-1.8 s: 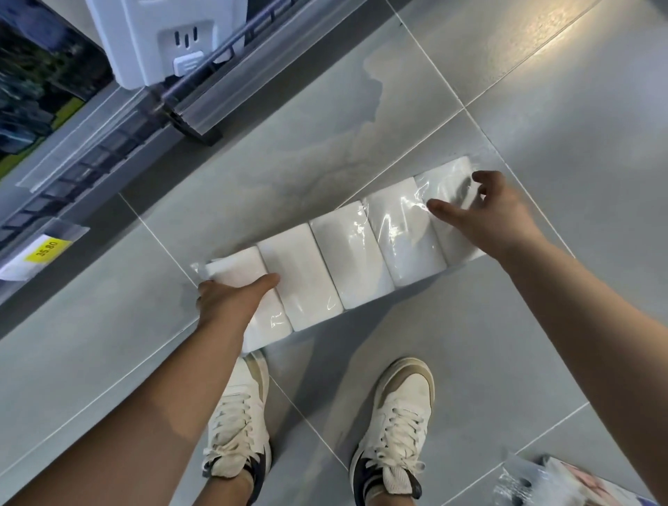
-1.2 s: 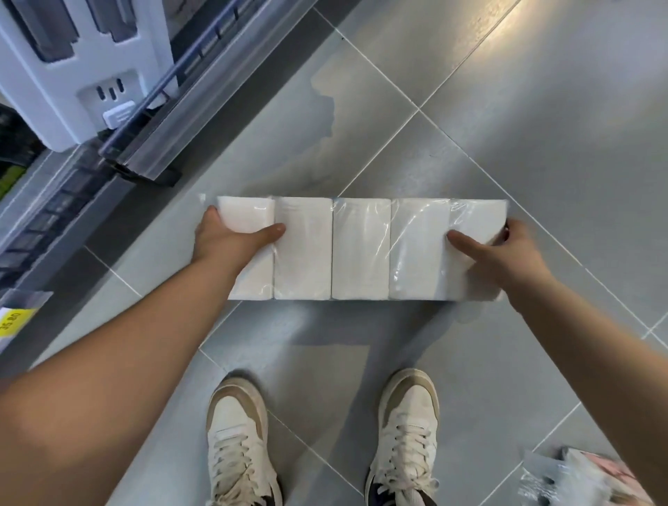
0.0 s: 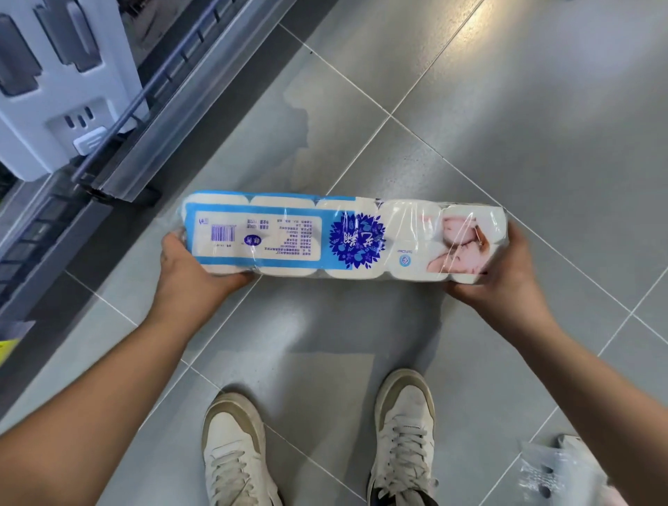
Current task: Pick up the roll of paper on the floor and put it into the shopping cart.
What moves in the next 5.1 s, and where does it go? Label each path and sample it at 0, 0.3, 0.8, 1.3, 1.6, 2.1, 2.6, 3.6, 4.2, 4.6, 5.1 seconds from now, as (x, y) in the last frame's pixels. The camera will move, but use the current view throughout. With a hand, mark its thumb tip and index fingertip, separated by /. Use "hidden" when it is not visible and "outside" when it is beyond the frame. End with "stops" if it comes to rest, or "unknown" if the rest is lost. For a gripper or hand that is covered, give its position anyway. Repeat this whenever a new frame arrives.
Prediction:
left hand: (258, 270)/(198, 233) (271, 270)/(210, 177) (231, 269)/(186, 161) unknown
right hand: (438, 280)/(474, 226) (433, 278)/(502, 201) (467, 271)/(504, 179) unknown

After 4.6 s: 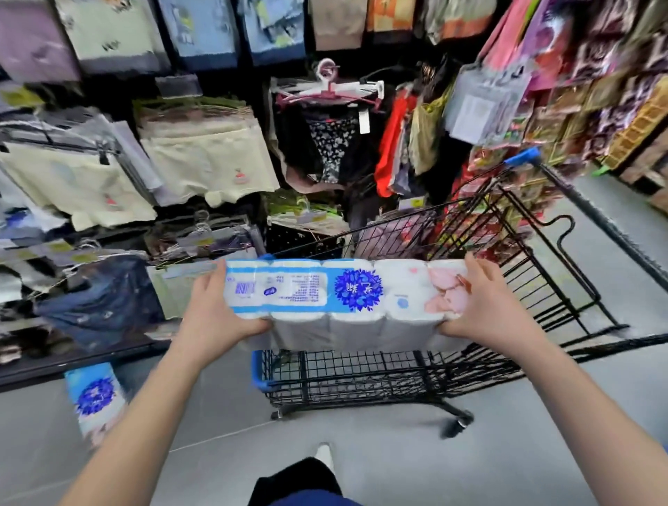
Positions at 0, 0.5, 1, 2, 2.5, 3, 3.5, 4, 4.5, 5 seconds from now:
blue and white toilet paper pack: (347, 300) (374, 287) (382, 320) (372, 354) (360, 350) (360, 350) (360, 350) hidden hidden hidden
left hand: (278, 321)/(245, 271) (318, 311)/(299, 276) (334, 349)/(297, 308) (324, 365)/(292, 336) (321, 276)/(291, 253) (261, 228)/(213, 195) (98, 369)/outside outside outside outside
right hand: (436, 329)/(470, 253) (440, 318)/(461, 263) (434, 342)/(443, 297) (418, 358)/(428, 338) (382, 275)/(384, 248) (318, 226)/(307, 181) (199, 293)/(158, 237) outside outside outside

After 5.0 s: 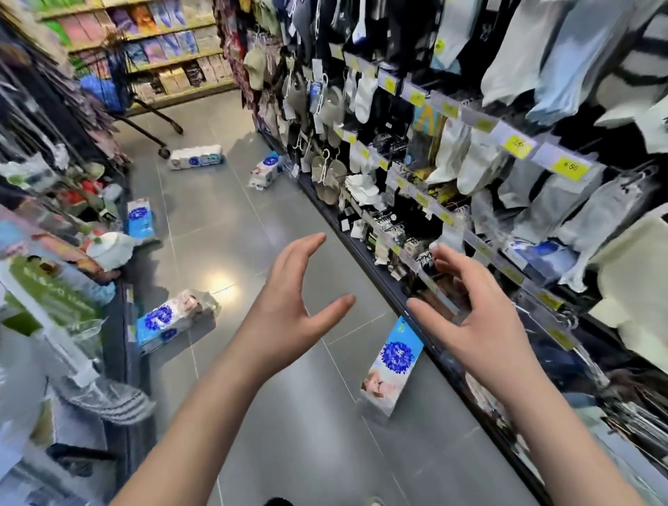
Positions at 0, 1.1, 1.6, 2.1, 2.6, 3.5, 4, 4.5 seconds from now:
blue and white toilet paper pack: (394, 365) (394, 365) (394, 365) (399, 355) (386, 350) (361, 352) (366, 348) (365, 337)
left hand: (350, 297)/(326, 234) (378, 238)/(376, 218) (373, 339)/(370, 316) (375, 355)/(372, 340) (364, 354)/(363, 339) (333, 334)/(333, 315) (347, 324)/(340, 318) (335, 329)/(327, 308)
right hand: (411, 305)/(433, 249) (387, 268)/(411, 254) (395, 339)/(415, 340) (394, 363)/(409, 369) (368, 363)/(377, 364) (401, 356)/(418, 362) (393, 343)/(410, 354) (388, 359)/(416, 355)

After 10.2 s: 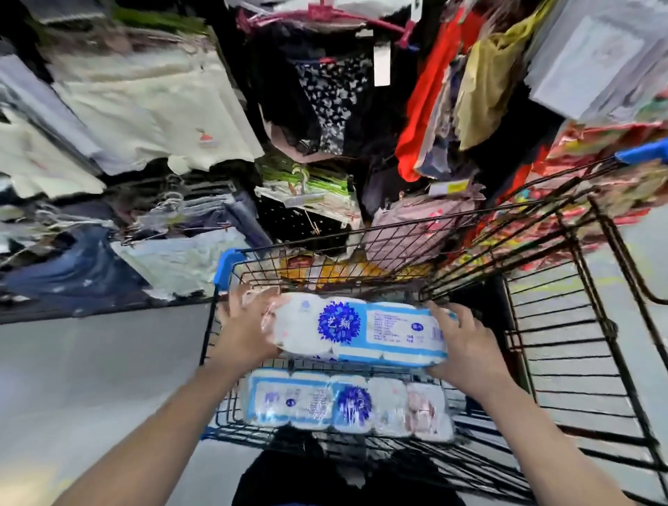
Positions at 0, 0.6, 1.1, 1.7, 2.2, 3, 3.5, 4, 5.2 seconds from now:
blue and white toilet paper pack: (350, 329) (344, 343) (342, 351) (329, 358) (329, 358) hidden hidden hidden hidden
left hand: (278, 350)/(274, 290) (294, 365)/(284, 313) (291, 369)/(285, 321) (253, 288)/(231, 255) outside unknown
right hand: (421, 372)/(432, 304) (399, 373)/(412, 319) (407, 370)/(404, 332) (352, 290)/(356, 250) outside unknown

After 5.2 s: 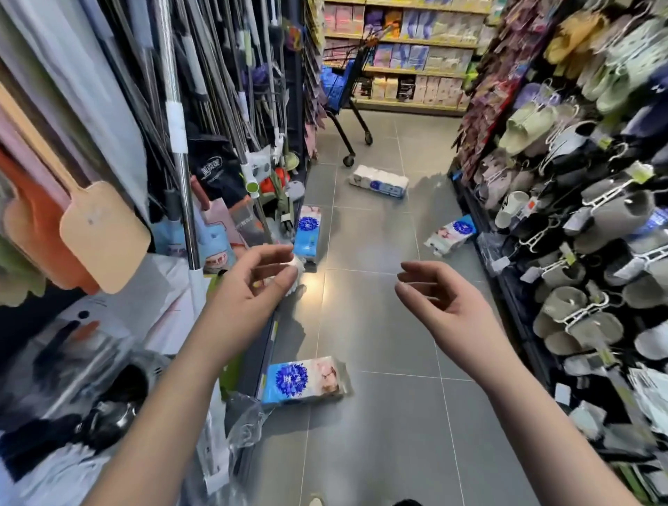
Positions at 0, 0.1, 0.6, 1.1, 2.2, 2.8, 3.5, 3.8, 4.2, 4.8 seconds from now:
blue and white toilet paper pack: (303, 380) (303, 380) (303, 380) (303, 380) (298, 384) (315, 387) (332, 379) (332, 346) (334, 357) (334, 360)
left hand: (292, 267)/(295, 248) (291, 257)/(292, 241) (279, 231)/(277, 221) (278, 259)/(275, 261) (286, 360)/(283, 364) (295, 376)/(283, 372) (304, 364)/(285, 368) (305, 339)/(288, 340) (304, 368)/(283, 360) (305, 369)/(298, 341)
right hand: (400, 288)/(402, 267) (388, 275)/(389, 257) (355, 226)/(353, 217) (329, 261)/(331, 258) (315, 371)/(335, 360) (340, 372)/(353, 371) (358, 369)/(370, 367) (356, 339)/(367, 335) (362, 365)/(373, 356) (363, 369)/(365, 339)

